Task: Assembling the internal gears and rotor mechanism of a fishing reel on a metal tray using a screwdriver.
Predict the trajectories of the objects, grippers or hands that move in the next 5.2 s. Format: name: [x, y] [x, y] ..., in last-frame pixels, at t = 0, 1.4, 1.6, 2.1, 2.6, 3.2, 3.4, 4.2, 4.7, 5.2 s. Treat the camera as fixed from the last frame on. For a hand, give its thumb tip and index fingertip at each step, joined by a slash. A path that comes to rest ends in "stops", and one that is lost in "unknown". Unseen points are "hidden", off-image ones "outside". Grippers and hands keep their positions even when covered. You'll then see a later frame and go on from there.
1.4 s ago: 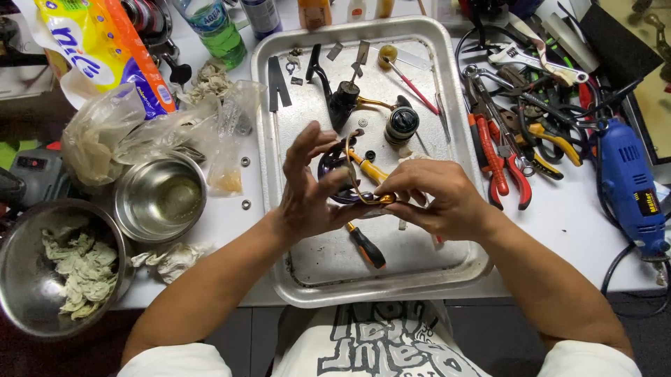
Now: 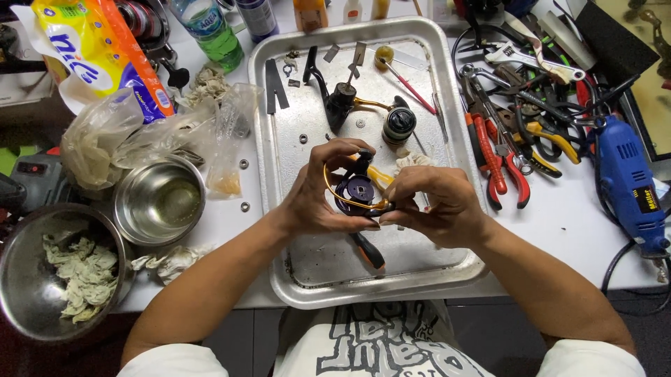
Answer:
dark reel rotor with gold bail wire: [354, 188] [345, 164] [352, 171] [365, 151] [363, 155] [367, 160] [362, 152] stops
left hand: [375, 224]/[354, 148] [373, 185]/[336, 118] [379, 184]/[355, 129] [363, 171]/[352, 132] [359, 176]/[351, 138] [366, 183]/[358, 142] [358, 171]/[348, 136] [360, 171]/[355, 138] [362, 170]/[350, 136] [364, 174]/[350, 134]
right hand: [380, 215]/[389, 202] [384, 174]/[382, 153] [381, 178]/[385, 161] [400, 164]/[400, 165] [431, 127]/[412, 130] [420, 127]/[420, 115] [436, 124]/[416, 124] [420, 125]/[409, 127] [392, 175]/[399, 133] [423, 131]/[413, 121]

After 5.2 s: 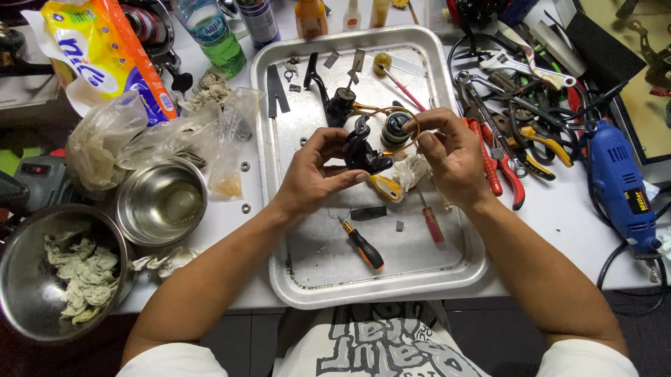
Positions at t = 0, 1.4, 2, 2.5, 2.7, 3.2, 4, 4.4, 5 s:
dark reel rotor with gold bail wire: [361, 151] [363, 155] [365, 156] [360, 150] [359, 147] [368, 160] [369, 164] [356, 147] [353, 144]
left hand: [364, 175]/[350, 137] [367, 177]/[351, 142] [367, 180]/[353, 141] [366, 175]/[345, 138] [367, 173]/[342, 135] [370, 187]/[355, 145] [370, 191]/[358, 148] [364, 173]/[339, 136] [360, 172]/[336, 135]
right hand: [421, 133]/[411, 124] [386, 175]/[401, 143] [410, 143]/[422, 116] [399, 170]/[411, 136] [384, 185]/[397, 143] [413, 147]/[411, 122] [413, 145]/[409, 124] [392, 171]/[398, 140] [390, 181]/[397, 144]

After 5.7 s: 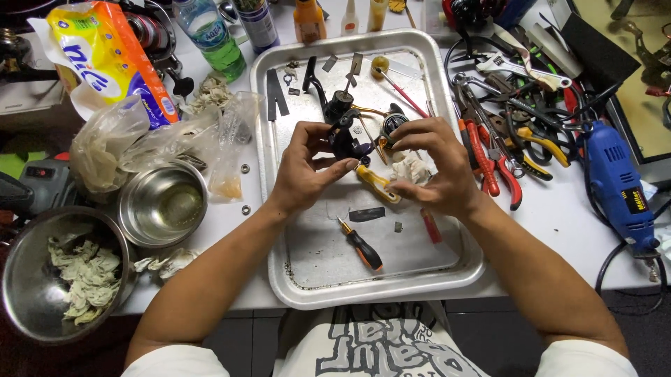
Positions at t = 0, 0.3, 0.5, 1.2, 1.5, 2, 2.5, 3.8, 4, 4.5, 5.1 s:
dark reel rotor with gold bail wire: [347, 140] [360, 159] [357, 154] [357, 155] [358, 158] [355, 150] [360, 160] [356, 152] [357, 153] [359, 155] [354, 150]
left hand: [354, 163]/[333, 132] [361, 182]/[355, 140] [356, 176]/[346, 138] [358, 176]/[350, 140] [358, 181]/[348, 141] [359, 175]/[342, 138] [359, 184]/[348, 145] [358, 175]/[344, 140] [361, 175]/[346, 142] [360, 180]/[346, 144] [358, 176]/[337, 143]
right hand: [385, 185]/[393, 147] [414, 138]/[414, 122] [418, 148]/[410, 128] [411, 143]/[409, 130] [409, 156]/[408, 135] [393, 172]/[399, 147] [423, 161]/[408, 140] [396, 180]/[400, 140] [383, 192]/[392, 146] [407, 153]/[409, 138] [393, 166]/[397, 167]

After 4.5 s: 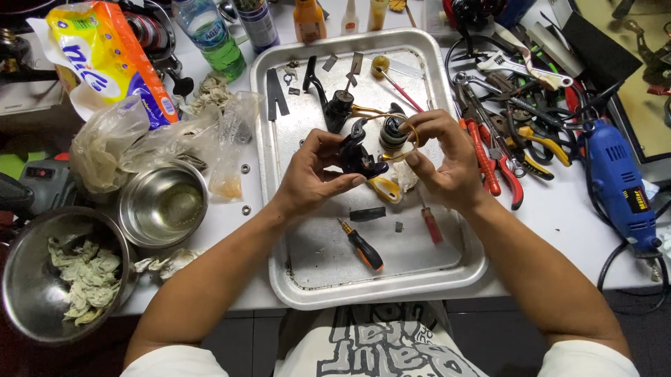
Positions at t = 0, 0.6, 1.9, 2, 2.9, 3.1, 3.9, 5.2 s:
dark reel rotor with gold bail wire: [359, 155] [354, 149] [359, 160] [359, 160] [372, 172] [372, 180] [326, 135] [335, 156]
crumpled white tissue: [406, 174] [406, 174] [406, 174] [406, 174] hidden hidden [406, 176] [406, 154]
left hand: [360, 179]/[346, 144] [358, 176]/[337, 143] [356, 179]/[351, 142] [358, 181]/[352, 143] [353, 166]/[368, 168] [360, 180]/[372, 174] [331, 144]/[336, 128] [355, 174]/[341, 129]
right hand: [407, 152]/[409, 137] [393, 166]/[398, 166] [408, 142]/[401, 131] [407, 148]/[398, 137] [402, 155]/[395, 144] [401, 160]/[392, 150] [409, 183]/[401, 161] [405, 158]/[412, 166]

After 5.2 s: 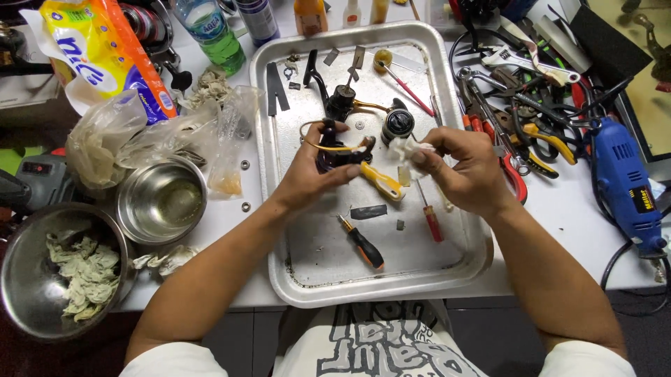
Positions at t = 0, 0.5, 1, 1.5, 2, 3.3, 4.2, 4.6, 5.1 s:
dark reel rotor with gold bail wire: [335, 153] [319, 128] [316, 126] [316, 123] [309, 115] stops
crumpled white tissue: [409, 152] [367, 209] stops
left hand: [356, 172]/[342, 125] [327, 139]/[325, 110] [317, 135]/[323, 114] [314, 133]/[322, 111] [307, 126]/[311, 108] [314, 133]/[314, 107] [315, 133]/[313, 117] [316, 134]/[316, 109] [314, 134]/[316, 106]
right hand: [407, 156]/[415, 164] [438, 151]/[444, 144] [433, 175]/[448, 176] [432, 169]/[446, 170] [397, 210]/[400, 208] [486, 141]/[496, 137] [513, 90]/[524, 94] [582, 68]/[583, 82] [578, 71]/[578, 81]

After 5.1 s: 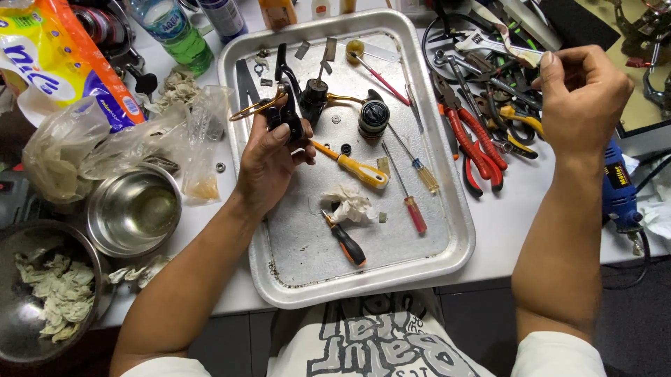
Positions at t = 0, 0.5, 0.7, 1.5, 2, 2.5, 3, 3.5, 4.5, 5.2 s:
dark reel rotor with gold bail wire: [283, 110] [239, 100] [246, 106] [252, 109] [267, 113] [237, 115] [236, 112] [291, 149] [310, 182] [310, 182]
crumpled white tissue: [349, 203] [349, 203] [349, 203] [349, 203] [349, 203] [349, 203] [349, 203] [343, 208] [356, 175] [321, 155]
yellow-handled screwdriver: [356, 168] [356, 168] [356, 168] [379, 149] [375, 152] [388, 139] [410, 136] [365, 215] [397, 171] [371, 172]
left hand: [285, 132]/[287, 103] [243, 111]/[242, 89] [251, 113]/[247, 85] [262, 118]/[252, 87] [274, 124]/[273, 101] [270, 125]/[231, 88] [260, 123]/[239, 93] [320, 169]/[289, 117] [357, 213]/[344, 142] [317, 168]/[318, 144]
right hand: [547, 52]/[548, 62] [387, 167]/[391, 151] [405, 141]/[412, 130] [394, 157]/[396, 142] [387, 163]/[389, 144] [406, 143]/[396, 137] [416, 166]/[401, 134] [375, 219]/[364, 209] [376, 191]/[373, 182] [375, 182]/[353, 161]

